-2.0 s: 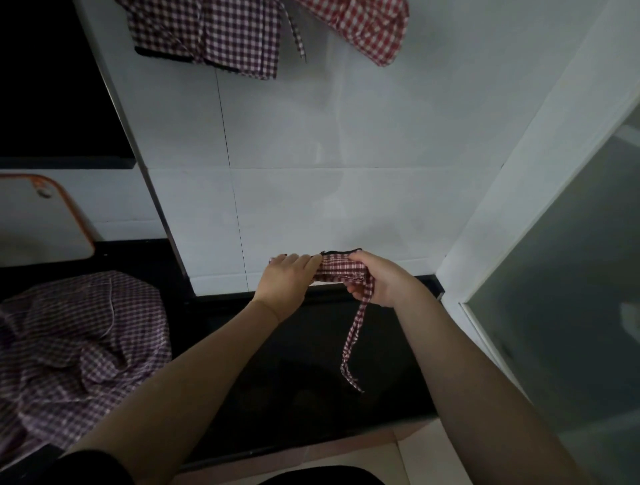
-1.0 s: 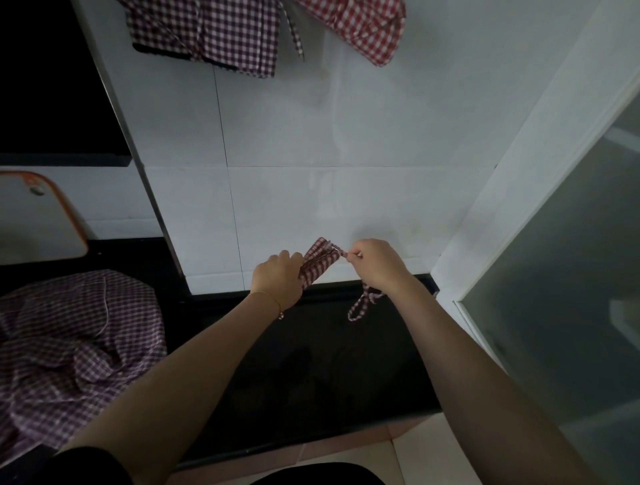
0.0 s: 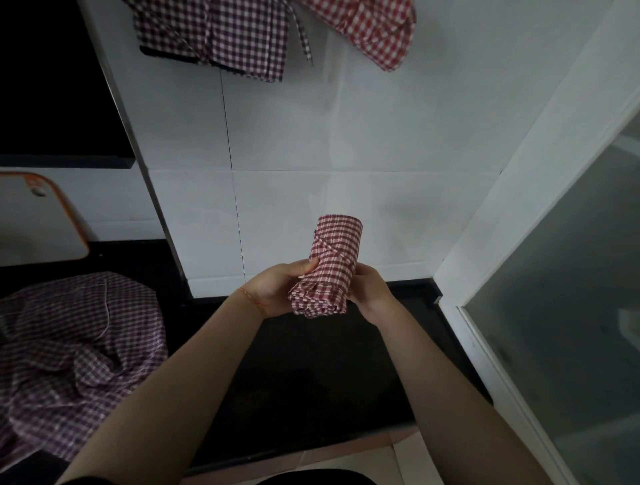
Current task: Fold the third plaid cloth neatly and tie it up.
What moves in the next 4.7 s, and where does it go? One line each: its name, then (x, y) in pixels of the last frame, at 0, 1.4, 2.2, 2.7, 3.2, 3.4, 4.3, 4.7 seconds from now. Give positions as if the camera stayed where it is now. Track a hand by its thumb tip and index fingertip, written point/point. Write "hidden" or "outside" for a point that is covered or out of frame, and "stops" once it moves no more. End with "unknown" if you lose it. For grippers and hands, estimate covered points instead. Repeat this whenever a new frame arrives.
dark red plaid rolled cloth: (330, 266) (315, 311) (330, 297) (314, 245) (321, 315) (329, 350) (328, 354) (323, 358)
left hand: (322, 262)/(339, 270) (313, 307)/(315, 295) (320, 296)/(329, 279) (313, 246)/(302, 240) (326, 318)/(318, 309) (331, 340)/(323, 337) (319, 344)/(324, 345) (321, 337)/(323, 332)
right hand: (338, 274)/(330, 271) (351, 291)/(342, 287) (346, 256)/(347, 267) (341, 273)/(334, 280) (326, 291)/(321, 301) (332, 320)/(328, 329) (335, 332)/(329, 339) (323, 341)/(321, 343)

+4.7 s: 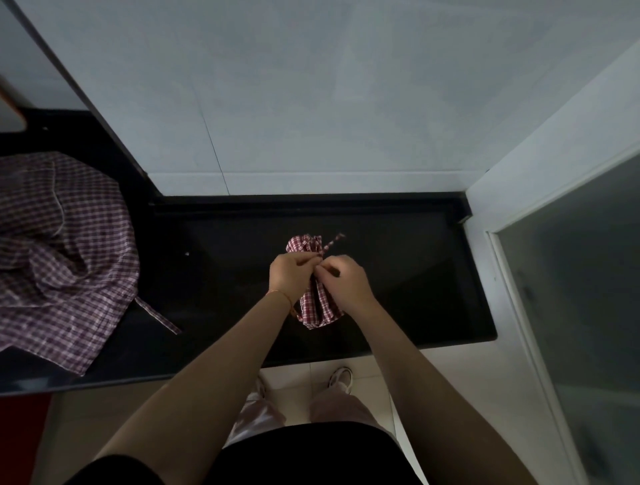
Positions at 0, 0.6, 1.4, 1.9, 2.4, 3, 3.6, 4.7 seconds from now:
left hand: (314, 259)/(318, 253) (315, 269)/(324, 268) (314, 265)/(321, 264) (312, 262)/(322, 262) (315, 265)/(319, 260) (313, 260)/(317, 262) (315, 262)/(319, 260) (299, 264)/(297, 263)
right hand: (316, 266)/(313, 267) (319, 265)/(320, 278) (325, 281)/(320, 285) (318, 265)/(323, 268) (318, 268)/(320, 267) (321, 268)/(325, 267) (318, 269)/(320, 270) (319, 275)/(319, 274)

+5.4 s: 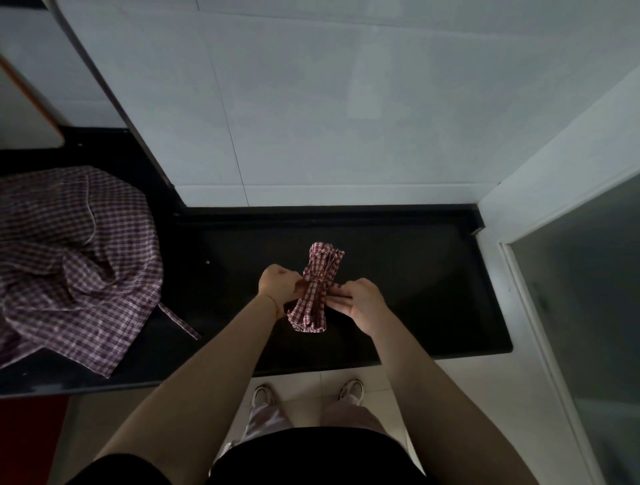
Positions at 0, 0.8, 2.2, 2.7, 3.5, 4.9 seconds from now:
left hand: (300, 278)/(298, 277) (308, 284)/(308, 293) (324, 278)/(324, 277) (326, 276)/(326, 276) (319, 267)/(307, 264) (314, 273)/(313, 279)
right hand: (337, 288)/(335, 282) (341, 284)/(340, 286) (327, 274)/(322, 267) (328, 278)/(325, 271) (322, 273)/(319, 268) (326, 283)/(321, 278)

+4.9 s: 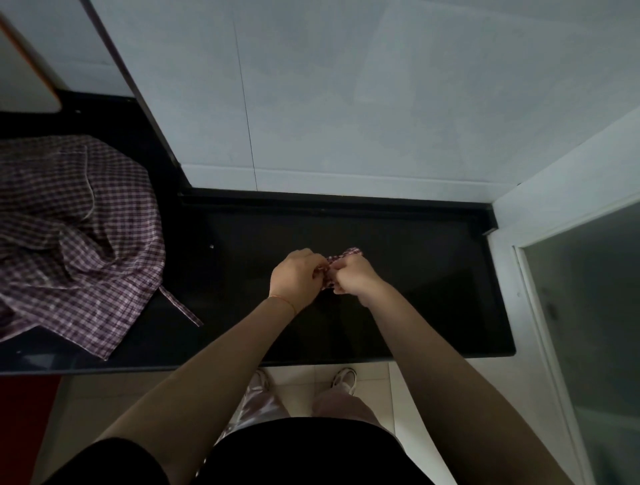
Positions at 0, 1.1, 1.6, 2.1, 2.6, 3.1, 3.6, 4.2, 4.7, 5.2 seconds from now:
dark red plaid rolled cloth: (328, 273) (329, 274) (343, 278) (344, 269) (392, 188) outside outside hidden hidden hidden
left hand: (324, 267)/(323, 273) (326, 272)/(322, 262) (340, 277)/(343, 272) (338, 258)/(345, 254) (381, 170)/(392, 171) outside unknown
right hand: (335, 276)/(329, 271) (341, 266)/(342, 270) (342, 263)/(339, 270) (343, 255)/(337, 262) (403, 168)/(399, 187) outside outside unknown

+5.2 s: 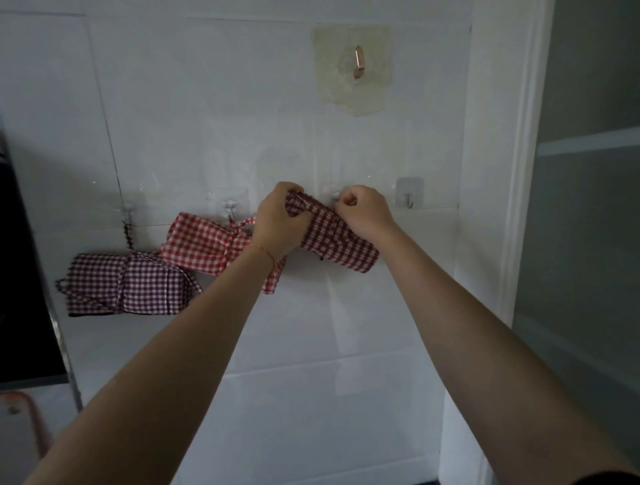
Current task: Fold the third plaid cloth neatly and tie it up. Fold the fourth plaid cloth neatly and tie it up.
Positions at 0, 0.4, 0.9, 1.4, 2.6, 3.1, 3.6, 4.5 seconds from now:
left hand: (306, 210)/(300, 189) (306, 217)/(312, 196) (347, 274)/(341, 281) outside outside outside outside (133, 416)/(129, 446)
right hand: (340, 202)/(340, 209) (341, 205)/(341, 207) (346, 239)/(351, 256) (270, 473)/(276, 484) outside outside outside (316, 416)/(326, 434)

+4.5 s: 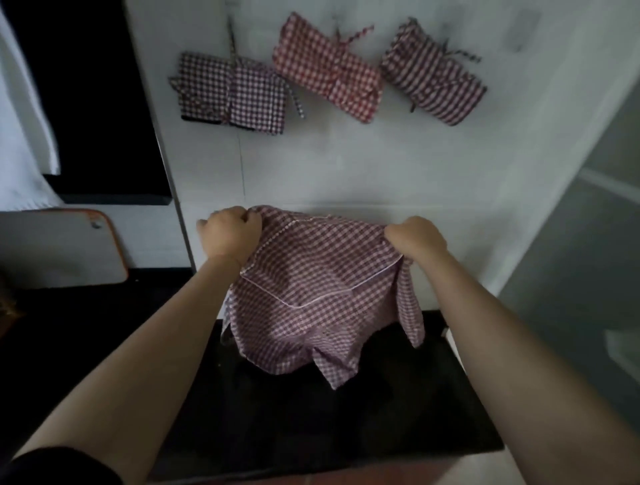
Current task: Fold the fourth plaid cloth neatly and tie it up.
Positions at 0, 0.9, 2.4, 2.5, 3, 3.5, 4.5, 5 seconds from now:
purple plaid apron with white-piped pocket: (320, 290) (380, 369) (314, 370) (311, 372) (322, 341) (361, 278) (412, 380) (398, 383)
left hand: (249, 212)/(248, 232) (312, 406)/(309, 402) (298, 393)/(288, 392) (295, 393)/(287, 393) (302, 343)/(299, 346) (352, 282)/(350, 291) (315, 292)/(303, 282) (330, 258)/(316, 271)
right hand: (392, 232)/(397, 245) (349, 430)/(356, 400) (344, 373)/(365, 371) (345, 377)/(369, 366) (361, 359)/(357, 360) (373, 269)/(376, 267) (408, 244)/(402, 251) (399, 266)/(409, 273)

